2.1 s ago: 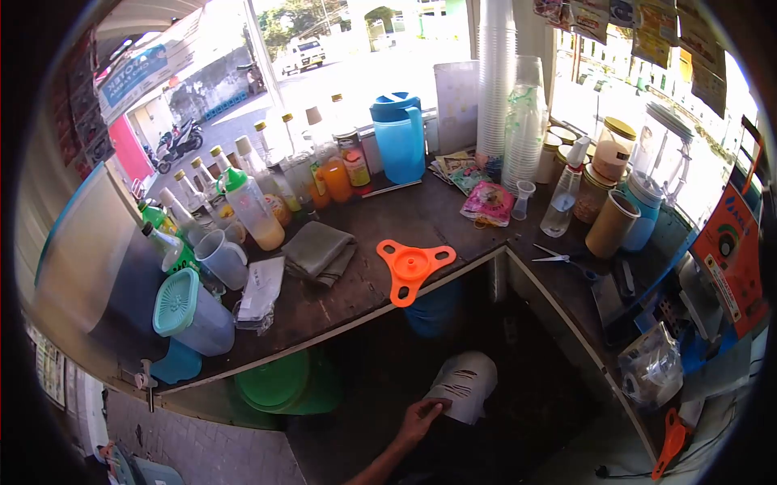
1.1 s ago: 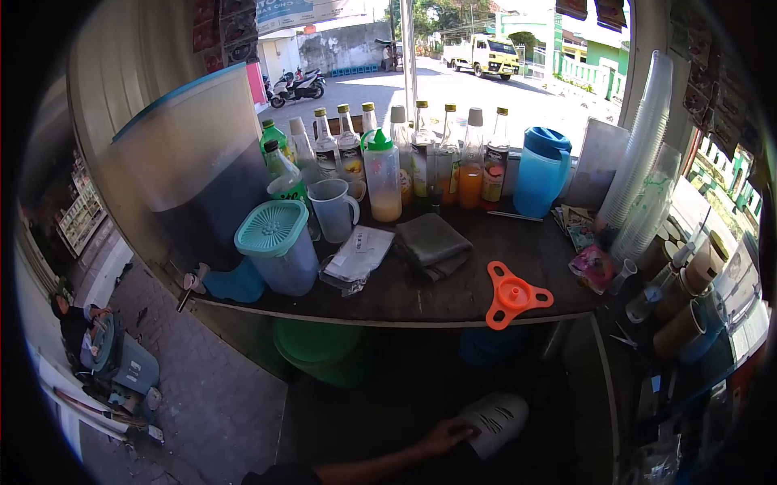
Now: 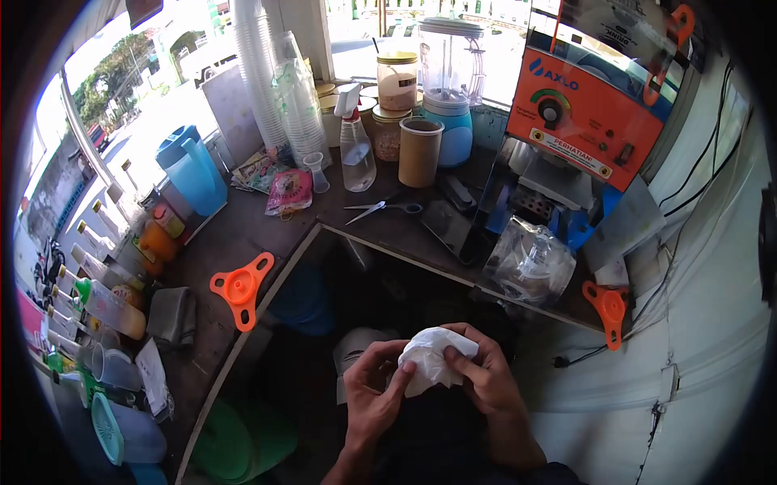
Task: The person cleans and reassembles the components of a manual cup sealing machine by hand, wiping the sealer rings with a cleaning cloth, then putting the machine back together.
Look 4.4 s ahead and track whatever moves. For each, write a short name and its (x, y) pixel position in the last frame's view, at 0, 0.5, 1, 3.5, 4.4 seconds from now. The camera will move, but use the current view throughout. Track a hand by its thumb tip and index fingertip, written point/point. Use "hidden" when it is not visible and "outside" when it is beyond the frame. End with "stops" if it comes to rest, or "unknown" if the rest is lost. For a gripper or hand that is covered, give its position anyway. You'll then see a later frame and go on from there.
white cleaning tissue: (432, 358) (428, 361) hidden (406, 465) (413, 378)
left hand: (407, 361)/(403, 340) (410, 365)/(407, 357) outside outside/(356, 448) (383, 382)/(372, 353)
right hand: (446, 350)/(436, 329) (442, 362)/(441, 353) outside/(462, 474) (461, 414)/(427, 427) (431, 386)/(424, 361)

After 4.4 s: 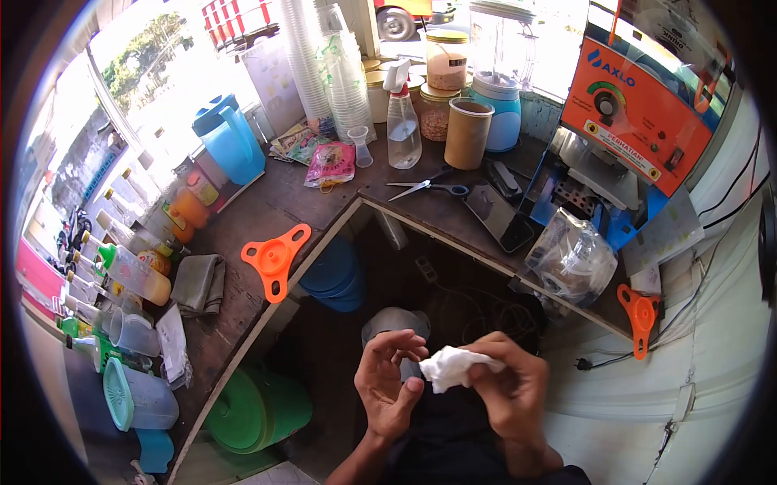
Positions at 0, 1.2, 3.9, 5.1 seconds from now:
white cleaning tissue: (452, 366) (623, 473) (347, 392) (413, 384)
left hand: (418, 367)/(409, 336) (410, 360)/(400, 341) (346, 403)/(366, 413) (411, 383)/(410, 373)
right hand: (469, 376)/(466, 349) outside (659, 334)/(655, 328) (424, 404)/(414, 383)

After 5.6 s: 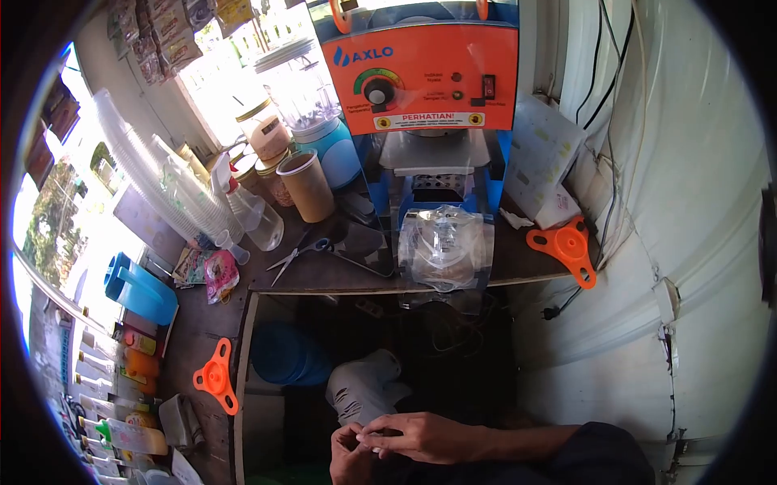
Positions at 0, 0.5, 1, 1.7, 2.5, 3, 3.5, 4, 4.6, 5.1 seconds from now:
orange three-armed plastic roll holder: (216, 376) (216, 376) (212, 396) (392, 380) (386, 383) (390, 388) (399, 386) (381, 387) (390, 390) (385, 386)
white cleaning tissue: (368, 439) (394, 402) (418, 385) (463, 371) (429, 395) (431, 392) (424, 392) (409, 394) (418, 400) (405, 390)
left hand: (364, 439)/(361, 436) (262, 414)/(217, 396) (200, 410)/(193, 406) (390, 347)/(403, 348) (392, 343)/(409, 340) (360, 337)/(403, 339) (356, 338)/(401, 335) (347, 348)/(381, 347) (343, 348)/(380, 345) (322, 363)/(352, 358)
right hand: (390, 445)/(364, 435) (396, 409)/(383, 403) (414, 391)/(412, 385) (472, 376)/(470, 362) (427, 398)/(429, 384) (431, 399)/(433, 381) (433, 398)/(429, 382) (427, 403)/(412, 386) (422, 400)/(415, 389) (415, 410)/(404, 388)

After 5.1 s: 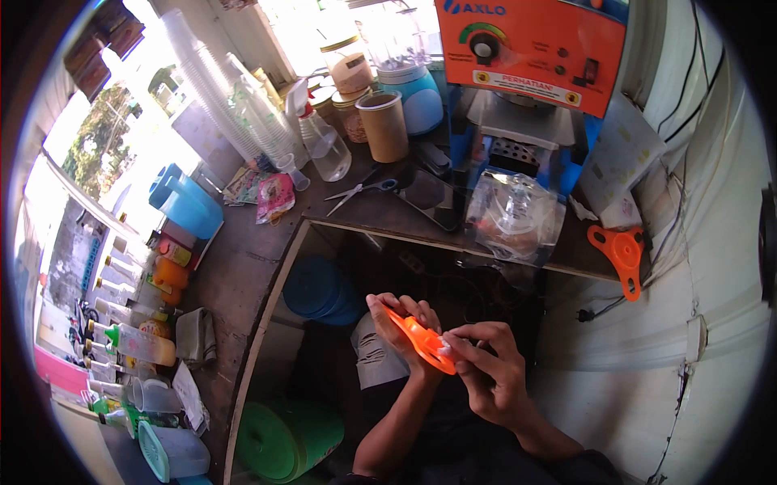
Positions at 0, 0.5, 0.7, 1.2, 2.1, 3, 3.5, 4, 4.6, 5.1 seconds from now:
orange three-armed plastic roll holder: (420, 339) (519, 313) (529, 326) (593, 305) (609, 309) (607, 303) (602, 281) (597, 269) (599, 266) (591, 290)
white cleaning tissue: (444, 347) (512, 318) (537, 306) (590, 275) (599, 288) (598, 279) (597, 260) hidden hidden hidden
roll of clear sealing film: (514, 216) (514, 216) (514, 216) (514, 216) (514, 216) (511, 215) (510, 225) (517, 239) (531, 250) (510, 257)
left hand: (364, 301)/(397, 303) (479, 342)/(431, 288) (528, 356)/(537, 309) (568, 323)/(599, 281) (532, 246)/(503, 204) (458, 185)/(452, 181) (487, 192)/(501, 204) (471, 202)/(490, 207) (486, 214)/(509, 222) (467, 237)/(486, 232)
right hand: (447, 370)/(445, 344) (531, 320)/(532, 308) (548, 320)/(548, 301) (627, 296)/(597, 261) (647, 288)/(611, 257) (641, 284)/(608, 249) (614, 267)/(605, 230) (590, 271)/(605, 211) (624, 250)/(602, 208) (608, 292)/(596, 227)

